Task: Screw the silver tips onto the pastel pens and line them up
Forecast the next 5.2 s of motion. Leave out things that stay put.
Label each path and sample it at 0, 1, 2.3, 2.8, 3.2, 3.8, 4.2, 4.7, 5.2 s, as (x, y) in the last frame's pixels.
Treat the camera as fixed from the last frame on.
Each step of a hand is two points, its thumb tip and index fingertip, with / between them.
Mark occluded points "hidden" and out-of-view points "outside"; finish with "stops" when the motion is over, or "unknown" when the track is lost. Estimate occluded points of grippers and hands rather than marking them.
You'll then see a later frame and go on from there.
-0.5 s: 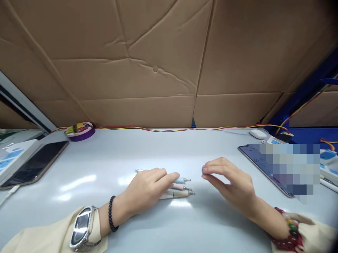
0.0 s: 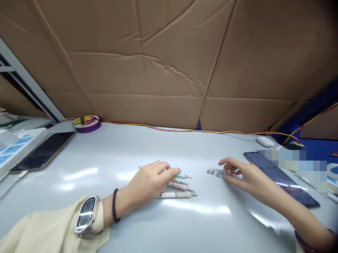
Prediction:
cream pen: (174, 195) (174, 190) (180, 189) (181, 188) (182, 190) (181, 191) (183, 191) (182, 190) (179, 187)
pink pen: (174, 186) (172, 185) hidden hidden (164, 178) stops
green pen: (178, 181) (174, 180) (161, 173) stops
blue pen: (175, 175) (173, 176) (164, 168) stops
silver pen tip: (222, 174) (222, 175) hidden (210, 187) (200, 189) (198, 189) (200, 191) (199, 190) (201, 186)
left hand: (171, 174)/(178, 173) (175, 193)/(181, 179) (177, 189)/(182, 179) (176, 190)/(178, 187) (178, 190)/(177, 192) (179, 193)/(177, 193) (179, 193)/(175, 195) (178, 191)/(175, 193) (178, 191)/(182, 183)
right hand: (226, 175)/(219, 169) (225, 175)/(216, 167) (225, 177)/(222, 180) (215, 193)/(213, 193) (205, 192)/(200, 191) (203, 192)/(198, 189) (199, 190)/(201, 199) (200, 190)/(195, 190) (202, 190)/(196, 183)

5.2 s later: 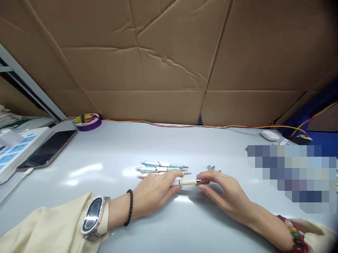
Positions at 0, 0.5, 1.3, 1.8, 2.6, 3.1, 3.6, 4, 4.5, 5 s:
cream pen: (178, 183) (190, 185) (193, 209) (191, 211) (188, 206) (192, 209) (192, 208) (193, 206) (207, 205) (203, 210)
silver pen tip: (200, 181) (204, 173) (194, 175) (196, 174) (199, 170) (198, 171) (196, 168) (197, 167) (206, 161) (205, 166)
left hand: (176, 186)/(181, 178) (186, 236)/(197, 200) outside/(204, 228) outside/(199, 224) outside/(201, 204) outside/(204, 206) outside/(199, 211) outside/(202, 209) (176, 221)/(181, 207) (177, 225)/(185, 213)
right hand: (200, 185)/(195, 179) (190, 191)/(184, 189) (190, 188)/(189, 201) (192, 188)/(190, 201) (194, 179)/(192, 187) (194, 179)/(192, 187) (192, 178)/(189, 186) (193, 178)/(190, 184) (207, 172)/(200, 186) (203, 178)/(197, 192)

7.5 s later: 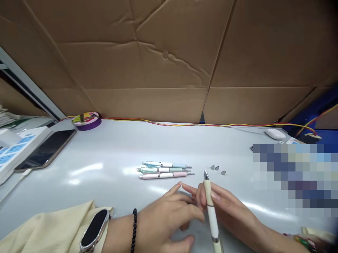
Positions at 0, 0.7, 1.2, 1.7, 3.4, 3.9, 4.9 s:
cream pen: hidden (224, 209) (235, 207) (246, 205) (204, 189) stops
pink pen: (165, 176) (165, 176) (165, 176) (165, 176) (165, 178) (166, 180) (188, 189)
silver pen tip: hidden (199, 168) (194, 155) (189, 144) (199, 157) stops
silver pen tip: (223, 172) (223, 172) (223, 172) hidden (222, 168) (206, 180) (196, 187)
left hand: (193, 240)/(203, 229) (191, 240)/(201, 236) (193, 220)/(191, 223) (193, 228)/(193, 233) (189, 220)/(200, 199) (194, 228)/(196, 200) (186, 205)/(196, 210)

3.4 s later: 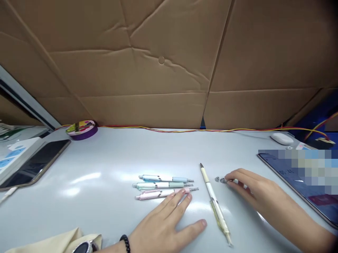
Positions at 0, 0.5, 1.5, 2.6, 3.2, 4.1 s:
pink pen: (164, 193) (165, 196) (190, 208) (192, 214) (193, 214) (195, 220)
silver pen tip: (228, 181) (210, 198) (200, 206) (207, 211) (204, 215) (207, 222)
left hand: (193, 247)/(205, 221) outside/(200, 223) (189, 231)/(201, 237) (179, 222)/(193, 234) (182, 223)/(194, 232) (180, 231)/(196, 241)
right hand: (230, 183)/(228, 186) (216, 200)/(210, 200) (200, 202)/(198, 205) (205, 211)/(203, 213) (206, 214)/(200, 215) (207, 223)/(207, 230)

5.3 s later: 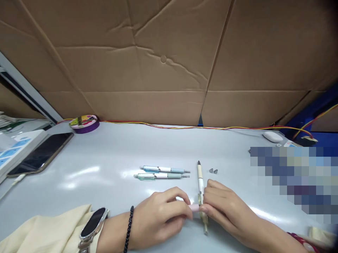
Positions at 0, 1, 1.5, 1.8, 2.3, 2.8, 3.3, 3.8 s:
pink pen: (191, 208) (187, 210) (187, 209) (187, 209) (196, 228) (194, 229) (194, 215) (222, 187)
silver pen tip: (201, 207) (204, 210) (214, 199) (213, 200) (215, 195) (211, 194) (212, 180) (210, 150)
left hand: (178, 217)/(191, 224) (182, 228)/(194, 232) (183, 234)/(193, 226) (182, 230)/(192, 224) outside outside/(177, 238) (187, 249)/(190, 248) (184, 234)/(201, 218)
right hand: (201, 207)/(202, 217) (203, 206)/(207, 222) (212, 188)/(227, 213) (208, 187)/(225, 212) (209, 178)/(225, 203) (214, 183)/(221, 203) (212, 218)/(197, 207) (215, 184)/(213, 185)

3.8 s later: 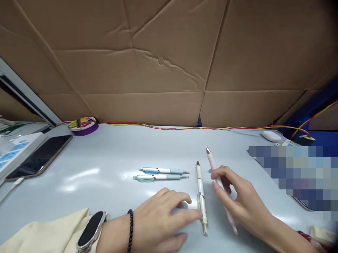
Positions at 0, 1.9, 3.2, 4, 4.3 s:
pink pen: (220, 188) (201, 194) stops
green pen: (160, 177) (163, 185) (171, 191) (174, 198) (175, 201)
silver pen tip: (208, 150) (190, 163) stops
silver pen tip: (210, 171) (210, 171) (199, 189) (200, 195) (202, 200)
left hand: (183, 236)/(200, 219) (173, 202)/(185, 198) (172, 190)/(169, 194) (174, 196)/(172, 203) (175, 199)/(172, 205)

